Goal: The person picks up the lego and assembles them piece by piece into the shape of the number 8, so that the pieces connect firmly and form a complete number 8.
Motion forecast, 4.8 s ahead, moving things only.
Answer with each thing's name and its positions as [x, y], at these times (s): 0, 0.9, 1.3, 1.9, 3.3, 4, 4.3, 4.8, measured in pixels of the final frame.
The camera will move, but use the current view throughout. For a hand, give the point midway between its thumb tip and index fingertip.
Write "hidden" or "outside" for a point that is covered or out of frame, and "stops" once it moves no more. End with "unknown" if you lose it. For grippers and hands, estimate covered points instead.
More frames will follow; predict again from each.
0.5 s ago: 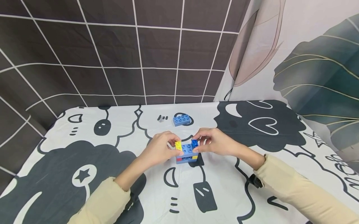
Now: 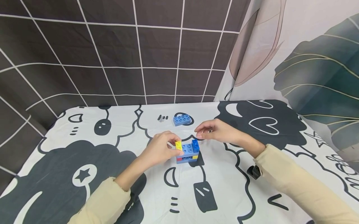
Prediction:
light blue 2x4 lego brick: [182, 119] [182, 119] [182, 120] [187, 122] [191, 130] [194, 126] [193, 131] [188, 141]
right hand: [199, 136] [193, 123] [190, 121] [194, 125] [198, 131] [203, 127] [203, 131] [198, 141]

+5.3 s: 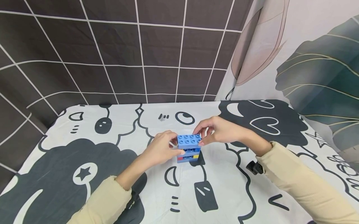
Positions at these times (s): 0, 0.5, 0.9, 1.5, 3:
left hand: [184, 149] [185, 149] [186, 142] [184, 143] unknown

